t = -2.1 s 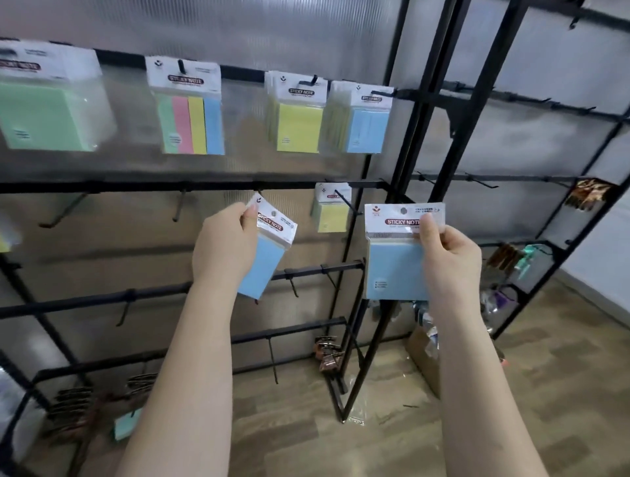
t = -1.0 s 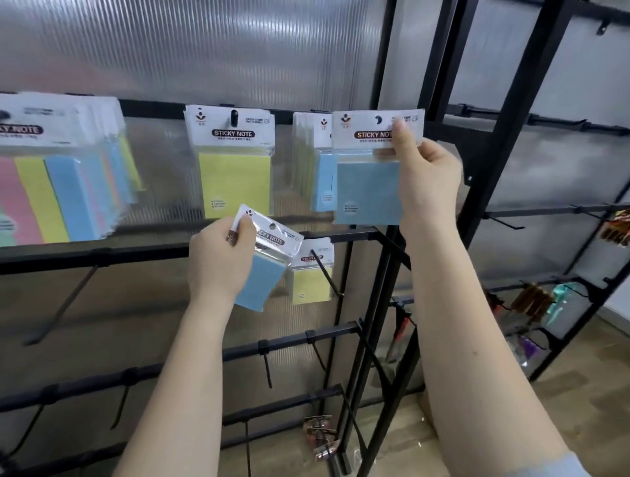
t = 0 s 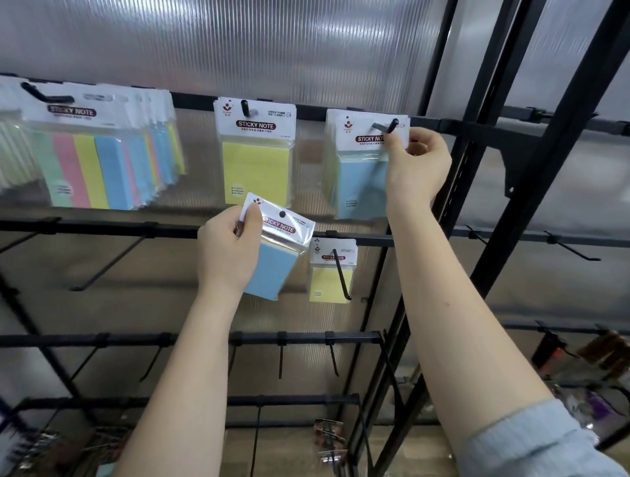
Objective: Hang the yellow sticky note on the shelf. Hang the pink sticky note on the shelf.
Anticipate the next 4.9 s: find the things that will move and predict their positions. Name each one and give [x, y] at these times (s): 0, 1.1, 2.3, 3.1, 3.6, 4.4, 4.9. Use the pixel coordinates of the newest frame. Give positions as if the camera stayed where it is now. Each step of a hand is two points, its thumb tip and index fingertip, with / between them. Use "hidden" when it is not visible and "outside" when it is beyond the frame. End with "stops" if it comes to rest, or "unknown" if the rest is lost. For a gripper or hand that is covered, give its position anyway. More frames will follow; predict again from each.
blue sticky note pack: [368, 167] [384, 145] hidden hidden hidden hidden hidden
blue sticky note pack: [274, 248] [351, 204] [370, 169] stops
yellow sticky note pack: [332, 271] [332, 271] [332, 271] [330, 274] [345, 322] [399, 312] [415, 301]
left hand: [252, 203]/[246, 237] [332, 151]/[316, 199] [342, 153]/[336, 155] [260, 234]/[267, 241] [264, 261]/[275, 266] [317, 270]/[319, 274] [331, 266]/[332, 273]
right hand: [389, 128]/[399, 130] [366, 281]/[362, 291] [356, 267]/[358, 259] [351, 267]/[345, 278] [371, 284]/[365, 301] [416, 257]/[404, 274] [430, 253]/[420, 267]

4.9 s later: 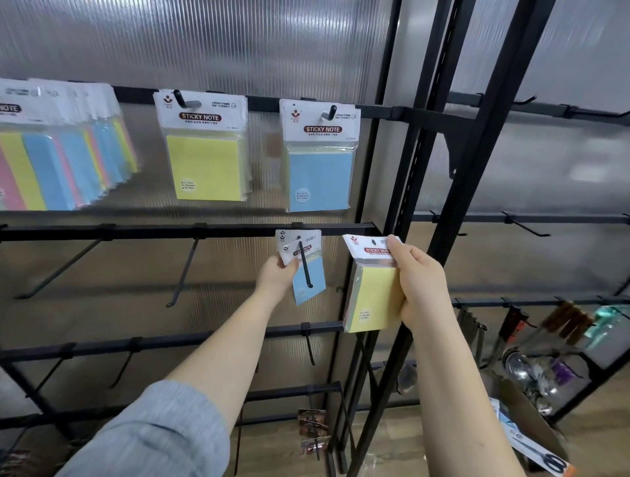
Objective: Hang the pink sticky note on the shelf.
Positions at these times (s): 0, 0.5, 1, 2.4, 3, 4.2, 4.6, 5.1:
yellow sticky note pack: [373, 284] [399, 285] [415, 288] [409, 293] [399, 287] [280, 331] [220, 275] [190, 152]
blue sticky note pack: [303, 266] [306, 291] [310, 325] [324, 158] [323, 162] [319, 159] stops
left hand: [296, 257]/[298, 264] [288, 266]/[293, 281] [284, 285]/[287, 314] [306, 107]/[306, 137] [316, 120]/[308, 150] [124, 247]/[133, 256] [65, 271]/[86, 271] [98, 269]/[107, 247]
right hand: [384, 236]/[376, 250] [407, 233]/[400, 251] [426, 234]/[417, 252] [428, 232]/[418, 253] [418, 228]/[406, 247] [305, 268]/[285, 292] [241, 208]/[224, 239] [207, 79]/[195, 110]

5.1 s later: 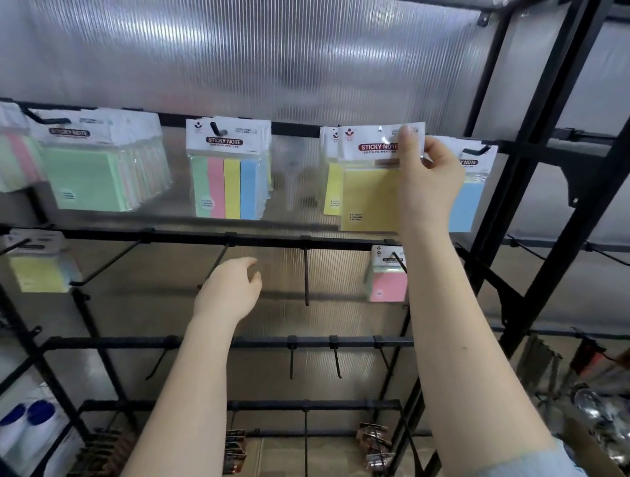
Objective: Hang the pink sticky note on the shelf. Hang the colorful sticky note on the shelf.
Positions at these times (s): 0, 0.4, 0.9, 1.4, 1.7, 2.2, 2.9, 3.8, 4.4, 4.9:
yellow sticky note pack: [374, 179] [364, 181] [359, 179] stops
pink sticky note pack: [389, 274] [389, 274] [389, 274] [389, 274] [389, 274] [388, 278] [407, 302] [487, 302] [536, 289] [537, 286]
left hand: [255, 269]/[255, 251] [260, 268]/[260, 254] [281, 257]/[281, 246] [313, 256]/[316, 254] [320, 252]/[322, 249] [317, 252]/[322, 252] [309, 268]/[315, 263] [370, 272]/[366, 262] [385, 268]/[377, 275] [387, 264]/[389, 275]
right hand: [406, 125]/[397, 148] [388, 131]/[381, 155] [412, 184]/[408, 196] [430, 269]/[418, 274] [410, 261]/[411, 263] [400, 265]/[403, 275] [422, 287]/[420, 297] [511, 259]/[500, 288] [552, 240]/[546, 266] [548, 238]/[545, 261]

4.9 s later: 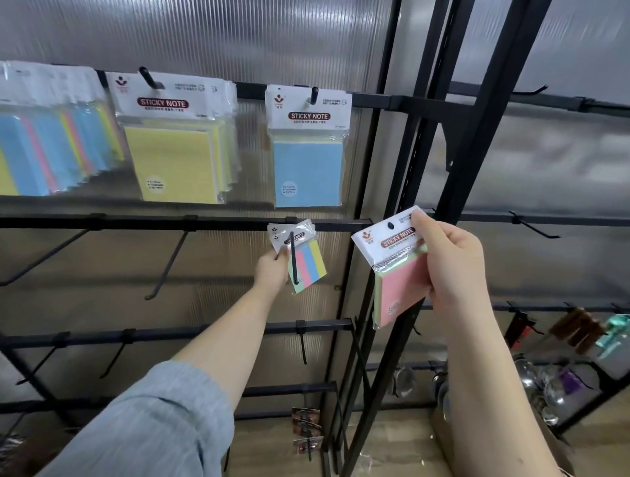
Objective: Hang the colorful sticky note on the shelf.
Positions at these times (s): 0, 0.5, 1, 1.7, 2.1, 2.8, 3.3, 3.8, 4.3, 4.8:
pink sticky note pack: [398, 268] [395, 285] [380, 339] [271, 424] [76, 472] [66, 283] [94, 235] [77, 237] [62, 240] [5, 266]
multicolor striped sticky note pack: [301, 257] [294, 286] [293, 312] [179, 356] [1, 398] outside outside outside outside [2, 135]
left hand: [284, 245]/[291, 257] [273, 255]/[277, 274] [271, 274]/[264, 302] [134, 315]/[134, 353] outside outside outside outside outside outside
right hand: [412, 210]/[400, 238] [413, 223]/[399, 251] [410, 261]/[394, 304] [323, 322]/[278, 386] [126, 373]/[51, 420] [82, 207]/[38, 242] [99, 170]/[79, 203] [78, 172]/[64, 197] [60, 169]/[44, 198] [13, 194]/outside

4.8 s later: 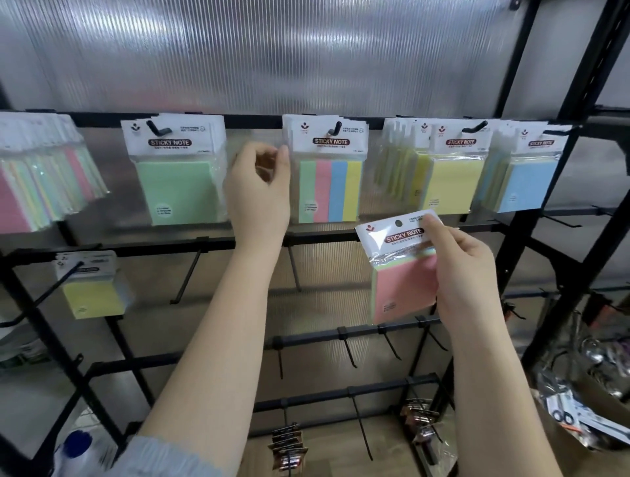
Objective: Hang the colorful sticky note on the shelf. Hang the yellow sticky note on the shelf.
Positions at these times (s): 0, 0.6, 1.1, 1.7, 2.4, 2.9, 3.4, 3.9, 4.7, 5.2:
pink sticky note pack: [402, 267] [248, 303] [107, 296] outside outside outside stops
yellow sticky note pack: [92, 285] [92, 285] [92, 285] [92, 285] [92, 285] [92, 285] [93, 285] [90, 295] outside outside
left hand: [282, 148]/[281, 159] [91, 261]/[113, 267] outside outside outside [12, 292]/[27, 281] [64, 285]/[79, 291] [69, 285]/[67, 293] outside outside
right hand: [422, 214]/[407, 234] [277, 250]/[242, 279] [103, 252]/[89, 269] outside outside outside/[34, 150] [130, 231]/[136, 246] [132, 241]/[133, 253] [123, 300]/[130, 295] [115, 278]/[125, 277]

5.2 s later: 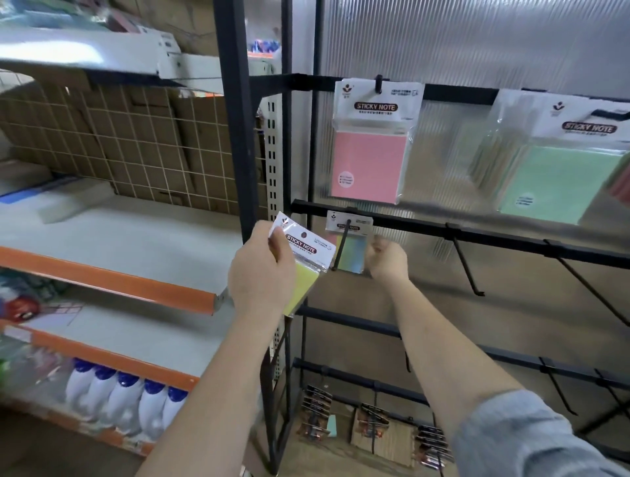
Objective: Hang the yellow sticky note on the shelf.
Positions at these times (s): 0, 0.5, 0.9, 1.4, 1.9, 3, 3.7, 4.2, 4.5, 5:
yellow sticky note pack: [300, 264] [290, 257] [280, 258] [243, 282] [240, 291] outside outside outside outside outside
multicolor striped sticky note pack: [348, 243] [343, 243] [346, 250] [335, 305] [364, 315] outside outside outside outside outside
left hand: [274, 228]/[276, 237] [266, 224]/[269, 232] [251, 226]/[254, 238] [212, 238]/[216, 252] [205, 243]/[216, 258] [606, 262]/[605, 293] outside outside outside outside
right hand: [372, 244]/[371, 245] [359, 236]/[362, 240] [361, 236]/[356, 247] [357, 265]/[354, 288] [397, 256]/[396, 294] outside outside outside outside outside

